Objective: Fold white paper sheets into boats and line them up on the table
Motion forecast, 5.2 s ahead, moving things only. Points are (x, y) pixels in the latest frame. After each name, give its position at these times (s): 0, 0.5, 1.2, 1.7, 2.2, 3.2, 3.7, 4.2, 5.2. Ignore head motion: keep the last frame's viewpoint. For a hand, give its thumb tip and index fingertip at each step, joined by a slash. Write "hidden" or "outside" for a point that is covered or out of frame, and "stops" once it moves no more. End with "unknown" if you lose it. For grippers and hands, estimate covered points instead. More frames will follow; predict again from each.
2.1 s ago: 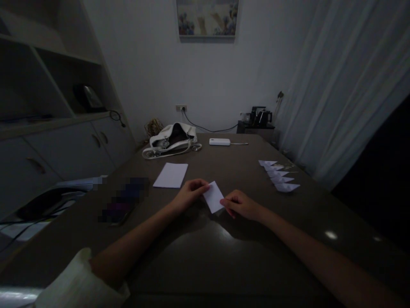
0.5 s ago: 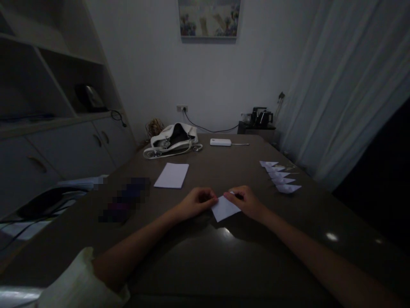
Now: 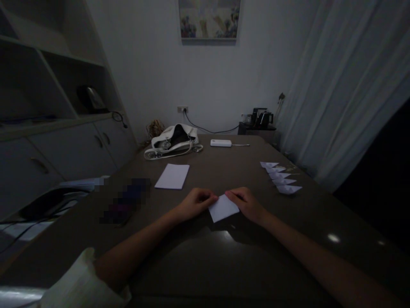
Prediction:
folded white paper sheet: (223, 208) (226, 200) (223, 187) (222, 191) (218, 195) (218, 205) (216, 206) (217, 208) (229, 239)
left hand: (219, 198)/(216, 207) (217, 194)/(210, 207) (217, 200)/(217, 181) (217, 202)/(219, 188) (213, 189)/(212, 196) (210, 198)/(210, 193) (213, 204)/(208, 195) (211, 204)/(217, 203) (224, 236)/(230, 216)
right hand: (226, 192)/(237, 204) (230, 185)/(239, 198) (229, 186)/(230, 196) (228, 188)/(230, 199) (225, 195)/(224, 186) (228, 203)/(221, 193) (227, 208)/(216, 204) (226, 207)/(218, 198) (229, 207)/(226, 207)

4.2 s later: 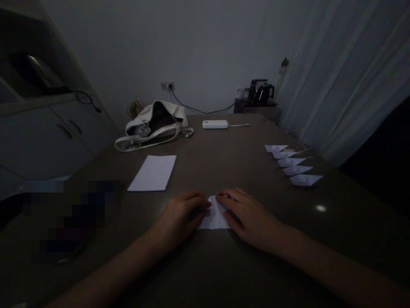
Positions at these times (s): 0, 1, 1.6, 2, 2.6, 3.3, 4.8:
folded white paper sheet: (213, 215) (232, 274) (219, 246) (217, 252) (213, 245) (213, 247) (213, 244)
left hand: (204, 211)/(212, 208) (226, 269)/(233, 232) (215, 233)/(222, 236) (214, 238)/(219, 243) (207, 227)/(209, 237) (208, 231)/(209, 238) (216, 236)/(204, 224)
right hand: (225, 213)/(214, 200) (229, 211)/(225, 212) (224, 211)/(223, 212) (223, 225)/(223, 222) (226, 239)/(228, 234) (223, 231)/(222, 233) (232, 245)/(234, 242)

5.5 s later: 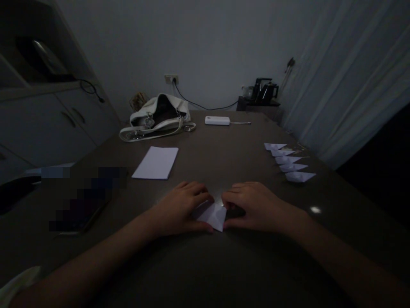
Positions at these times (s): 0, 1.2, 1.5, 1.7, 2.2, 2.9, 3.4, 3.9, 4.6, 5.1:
folded white paper sheet: (213, 215) (212, 201) (209, 203) (208, 202) (214, 200) (208, 209) (211, 212) stops
left hand: (214, 231)/(215, 204) (211, 203)/(206, 199) (209, 200)/(206, 200) (206, 192)/(200, 202) (204, 188)/(203, 196) (199, 199)/(195, 195) (206, 209)/(211, 208) (207, 212)/(212, 211) stops
right hand: (226, 222)/(230, 210) (222, 202)/(214, 192) (221, 206)/(210, 193) (220, 211)/(207, 201) (222, 197)/(220, 194) (219, 212)/(209, 206) (219, 213)/(212, 200) stops

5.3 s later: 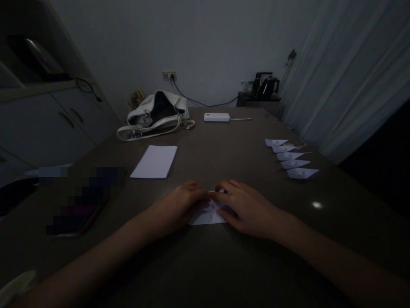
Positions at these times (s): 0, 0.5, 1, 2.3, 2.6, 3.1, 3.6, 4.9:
left hand: (204, 202)/(210, 206) (203, 201)/(208, 200) (189, 209)/(207, 198) (201, 192)/(198, 193) (205, 192)/(202, 190) (203, 196)/(198, 198) (205, 194)/(201, 195) (209, 215)/(214, 206)

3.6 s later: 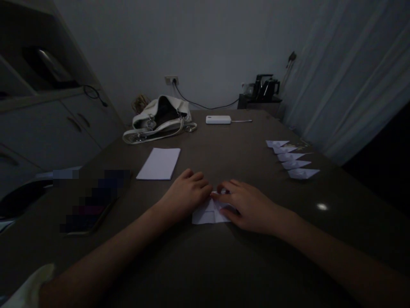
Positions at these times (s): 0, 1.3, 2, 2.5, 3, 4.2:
folded white paper sheet: (213, 210) (221, 213) (222, 215) (225, 216) (223, 218) (221, 219)
left hand: (208, 195)/(204, 195) (212, 215)/(217, 206) (214, 216)/(218, 208) (215, 220)/(226, 211) (215, 220)/(224, 213) (217, 221)/(219, 211)

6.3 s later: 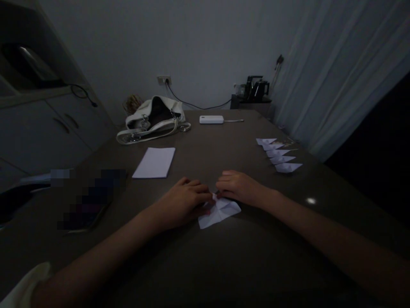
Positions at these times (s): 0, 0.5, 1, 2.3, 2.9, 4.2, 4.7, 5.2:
left hand: (211, 210)/(214, 204) (212, 209)/(214, 205) (204, 208)/(224, 206) (203, 208)/(225, 206) (208, 209)/(210, 203) (206, 211)/(209, 212) (207, 202)/(208, 204) (206, 202)/(208, 203)
right hand: (219, 194)/(224, 196) (240, 201)/(243, 200) (228, 200)/(229, 200) (227, 200)/(229, 197) (220, 216)/(217, 201) (227, 207)/(220, 210) (218, 202)/(217, 203) (218, 199)/(218, 203)

